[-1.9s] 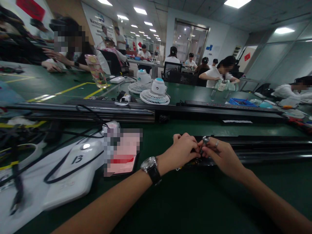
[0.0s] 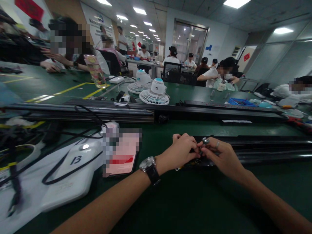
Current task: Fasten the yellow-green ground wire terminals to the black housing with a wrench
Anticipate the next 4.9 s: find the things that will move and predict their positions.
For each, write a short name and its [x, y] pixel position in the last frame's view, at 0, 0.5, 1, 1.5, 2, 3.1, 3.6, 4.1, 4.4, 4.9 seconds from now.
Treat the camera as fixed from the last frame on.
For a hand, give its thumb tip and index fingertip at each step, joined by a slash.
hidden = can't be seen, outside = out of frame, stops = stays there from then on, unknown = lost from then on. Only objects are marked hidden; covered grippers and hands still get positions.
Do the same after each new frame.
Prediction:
left hand: [200, 155]/[199, 157] [199, 155]/[198, 158] [200, 156]/[199, 158] [200, 158]/[198, 159] [200, 158]/[199, 158] [203, 162]/[198, 159] [200, 160]/[200, 159] [200, 157]/[201, 158] [199, 155]/[200, 158] [198, 155]/[199, 158]
right hand: [203, 150]/[201, 151] [202, 150]/[201, 152] [203, 150]/[202, 153] [204, 149]/[203, 157] [204, 150]/[201, 157] [203, 154]/[195, 148] [203, 153]/[197, 145] [203, 151]/[202, 151] [204, 150]/[203, 149] [203, 151]/[201, 152]

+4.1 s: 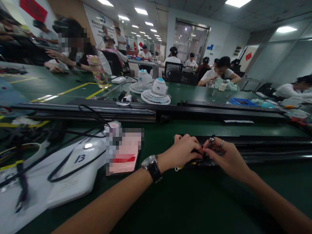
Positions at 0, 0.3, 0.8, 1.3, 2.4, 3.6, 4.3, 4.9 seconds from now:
small silver wrench: [211, 141] [213, 140] [212, 144] [211, 144] [213, 147] [219, 150] [218, 149] [217, 151]
right hand: [205, 151]/[204, 150] [206, 149]/[204, 148] [205, 151]/[203, 151] [205, 152]/[204, 153] [206, 153]/[204, 155] [209, 156]/[206, 156] [208, 154]/[203, 150] [209, 156]/[204, 155]

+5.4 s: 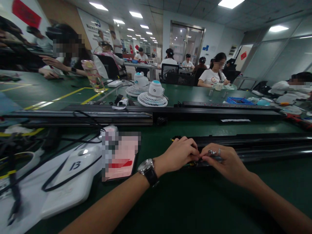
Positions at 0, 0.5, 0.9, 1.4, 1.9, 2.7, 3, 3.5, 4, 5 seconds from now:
small silver wrench: [212, 153] [215, 152] [213, 148] [214, 150] [214, 151] [214, 149] [219, 141] [214, 144] [213, 149] [214, 149]
right hand: [205, 158]/[200, 158] [205, 157]/[201, 158] [205, 153]/[201, 156] [204, 154]/[200, 157] [206, 156]/[202, 158] [207, 154]/[204, 159] [211, 149]/[207, 152] [206, 152]/[203, 153] [205, 154]/[201, 153] [206, 154]/[203, 157]

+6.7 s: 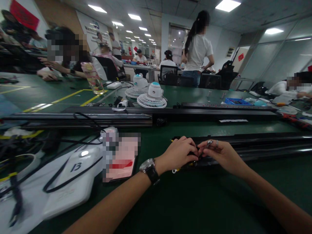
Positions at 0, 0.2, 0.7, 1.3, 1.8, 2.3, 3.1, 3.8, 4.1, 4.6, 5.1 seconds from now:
small silver wrench: [210, 144] [209, 144] [210, 144] [210, 147] [210, 146] [208, 145] [209, 143] [202, 142] [202, 142] [202, 145] [202, 143]
right hand: [203, 152]/[198, 148] [204, 153]/[199, 151] [204, 152]/[201, 155] [204, 154]/[201, 155] [204, 153]/[200, 154] [203, 153]/[198, 149] [201, 151]/[196, 151] [200, 149]/[194, 150] [199, 150]/[195, 149] [199, 151]/[197, 155] [200, 150]/[197, 151]

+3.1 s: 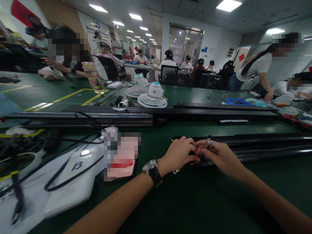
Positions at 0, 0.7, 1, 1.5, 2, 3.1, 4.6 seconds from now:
small silver wrench: [210, 143] [202, 142] [202, 142] [202, 145] [203, 143] [211, 145] [210, 147]
left hand: [200, 161]/[198, 158] [195, 158]/[196, 159] [195, 158]/[197, 159] [196, 160]/[198, 158] [197, 157]/[198, 156] stops
right hand: [202, 151]/[196, 150] [200, 149]/[194, 150] [199, 150]/[196, 149] [199, 151]/[197, 155] [200, 150]/[198, 150] [206, 151]/[202, 151] [205, 154]/[202, 154]

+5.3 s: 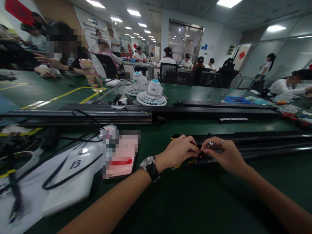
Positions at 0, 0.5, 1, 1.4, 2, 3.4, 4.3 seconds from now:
small silver wrench: [211, 144] [211, 146] [211, 146] [211, 146] [210, 143] [201, 142] [205, 144]
right hand: [205, 151]/[202, 148] [205, 152]/[203, 150] [205, 153]/[202, 151] [206, 151]/[202, 152] [205, 150]/[201, 150] [204, 148]/[193, 138] [207, 148]/[194, 138]

